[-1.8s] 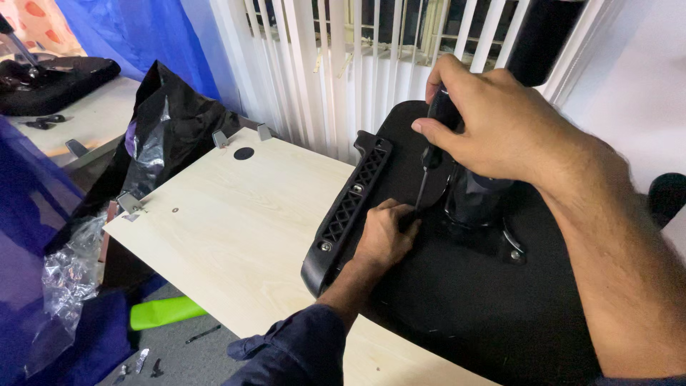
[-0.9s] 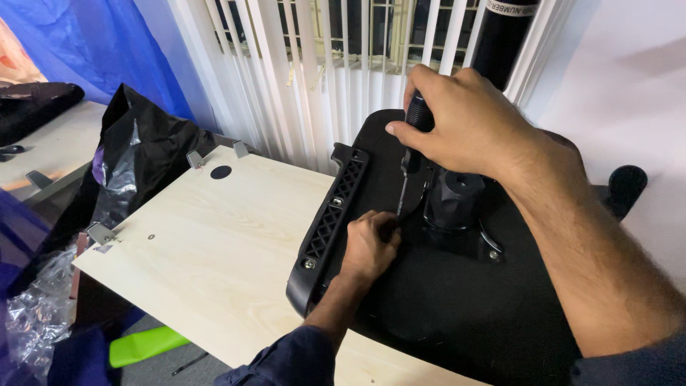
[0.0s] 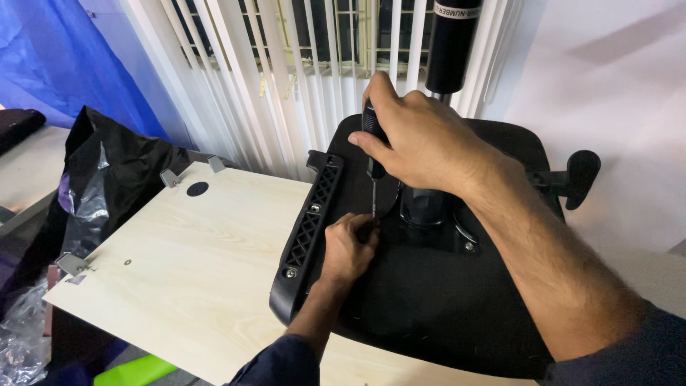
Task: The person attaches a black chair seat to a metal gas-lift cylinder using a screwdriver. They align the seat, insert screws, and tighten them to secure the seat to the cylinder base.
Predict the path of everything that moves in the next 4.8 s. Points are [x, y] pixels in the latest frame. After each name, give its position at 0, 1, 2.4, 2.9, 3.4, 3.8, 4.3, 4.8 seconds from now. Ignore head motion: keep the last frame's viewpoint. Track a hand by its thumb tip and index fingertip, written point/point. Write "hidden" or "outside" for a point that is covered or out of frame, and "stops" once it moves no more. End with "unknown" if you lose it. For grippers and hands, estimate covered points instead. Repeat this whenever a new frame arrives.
black-handled screwdriver: [375, 161] [376, 163] [370, 164] [372, 168] [372, 166] [379, 169] [388, 179] [373, 162]
right hand: [360, 138]/[378, 113] [365, 141]/[370, 114] [361, 85]/[363, 124] [370, 88]/[364, 127] [361, 89]/[360, 127] [383, 82]/[373, 121] [411, 84]/[394, 118] [354, 128]/[372, 121]

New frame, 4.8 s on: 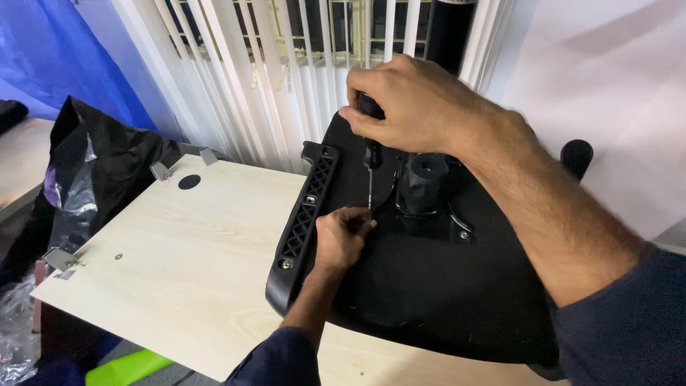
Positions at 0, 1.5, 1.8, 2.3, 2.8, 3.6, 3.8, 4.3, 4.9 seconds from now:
black-handled screwdriver: [371, 152] [368, 167] [370, 161] [363, 175] [392, 154] [359, 166] [357, 166] [369, 162] [587, 187]
right hand: [352, 117]/[370, 109] [349, 149]/[365, 129] [350, 145]/[354, 104] [346, 154]/[364, 132] [388, 138]/[400, 104] [334, 155]/[339, 122] [339, 158]/[347, 126] [350, 132]/[385, 86] [615, 163]/[655, 142]

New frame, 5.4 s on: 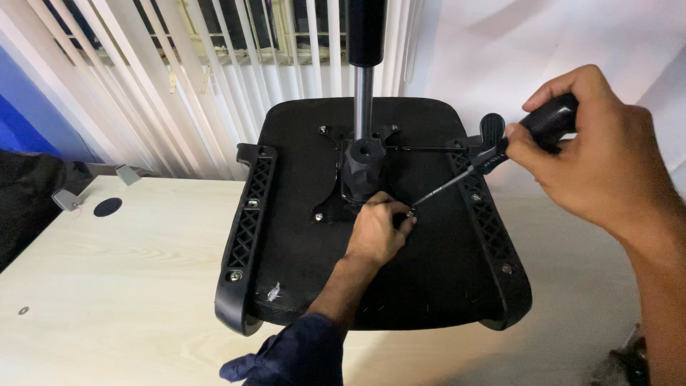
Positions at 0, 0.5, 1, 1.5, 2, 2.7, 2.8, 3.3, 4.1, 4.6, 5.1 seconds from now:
black-handled screwdriver: [496, 155] [486, 160] [462, 151] [469, 142] [455, 138] [446, 137] [444, 135] [446, 137] stops
right hand: [518, 132]/[547, 103] [505, 134]/[539, 114] [476, 130]/[495, 101] [477, 103]/[528, 112] [460, 111]/[475, 86] [447, 108]/[458, 84] [447, 110]/[452, 84] [445, 106]/[462, 96] [465, 102]/[470, 71] [458, 99]/[474, 90] [448, 112]/[465, 86]

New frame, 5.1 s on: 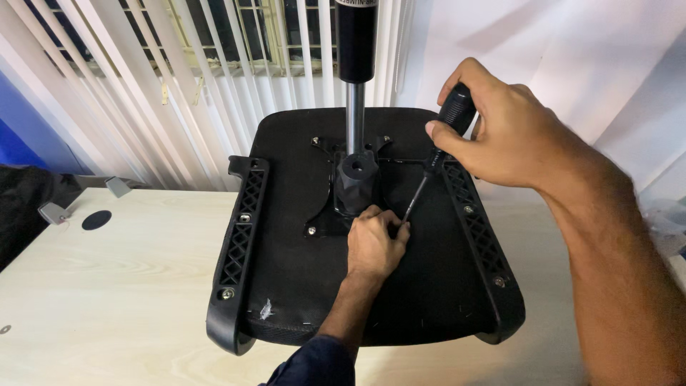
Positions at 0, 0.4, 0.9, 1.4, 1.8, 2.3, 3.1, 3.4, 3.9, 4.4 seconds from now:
black-handled screwdriver: [437, 153] [435, 154] [445, 158] [437, 161] [445, 161] [431, 159] [425, 161] [425, 155] [433, 156] [428, 154]
right hand: [435, 131]/[451, 106] [438, 134]/[446, 98] [446, 127]/[467, 111] [434, 135]/[459, 117] [451, 139]/[478, 112] [430, 147]/[451, 112] [412, 139]/[439, 112] [417, 129]/[429, 104] [427, 117]/[460, 104] [428, 127]/[436, 102]

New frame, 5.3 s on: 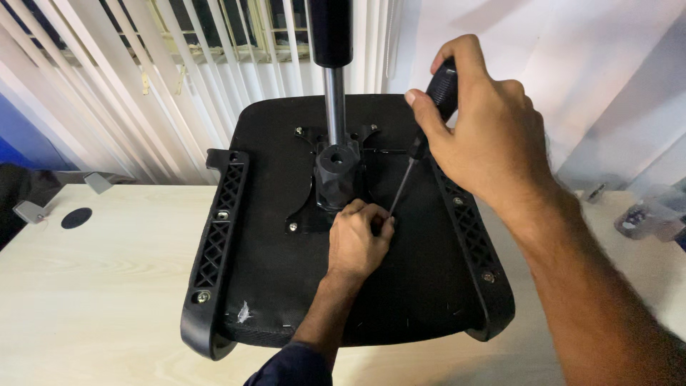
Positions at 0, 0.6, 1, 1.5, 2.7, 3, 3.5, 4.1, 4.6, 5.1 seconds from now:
black-handled screwdriver: [420, 142] [418, 146] [416, 147] [405, 148] [415, 149] [420, 153] [419, 152] [427, 153] [417, 153] [417, 154]
left hand: [389, 222]/[383, 220] [389, 221]/[390, 208] [391, 223]/[393, 209] [390, 224]/[392, 214] [392, 228]/[390, 216] [391, 227]/[393, 220] [391, 228]/[391, 219] [392, 228]/[388, 223] [391, 227]/[389, 220] [391, 227]/[390, 217]
right hand: [412, 99]/[436, 72] [420, 121]/[428, 76] [407, 108]/[429, 79] [401, 103]/[411, 77] [412, 118]/[432, 83] [412, 113]/[442, 93] [414, 114]/[433, 88] [425, 112]/[456, 85] [413, 117]/[434, 93] [411, 120]/[435, 90]

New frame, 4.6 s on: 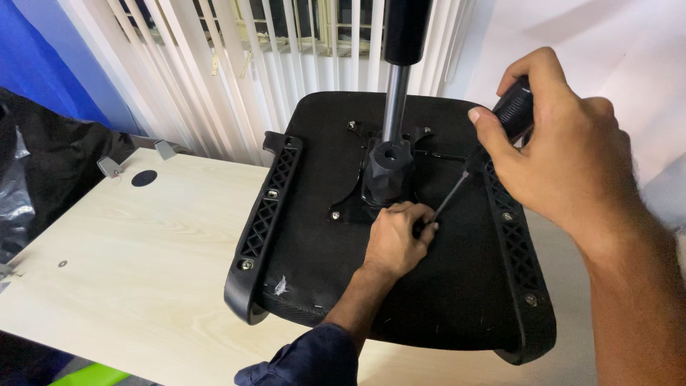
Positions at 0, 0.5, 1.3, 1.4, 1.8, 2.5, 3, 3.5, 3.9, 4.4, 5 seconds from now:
left hand: [433, 227]/[431, 220] [433, 227]/[432, 217] [430, 229]/[432, 216] [430, 228]/[434, 214] [429, 229]/[433, 215] [434, 227]/[429, 220] [431, 229]/[429, 212] [433, 226]/[430, 218] [431, 226]/[431, 216] [414, 229]/[422, 203] [429, 228]/[438, 212]
right hand: [482, 116]/[509, 94] [478, 119]/[510, 91] [478, 97]/[498, 86] [485, 99]/[506, 90] [497, 109]/[496, 90] [493, 99]/[529, 104] [488, 103]/[524, 96] [491, 117]/[506, 91] [483, 107]/[524, 96] [497, 121]/[515, 92] [484, 114]/[537, 109]

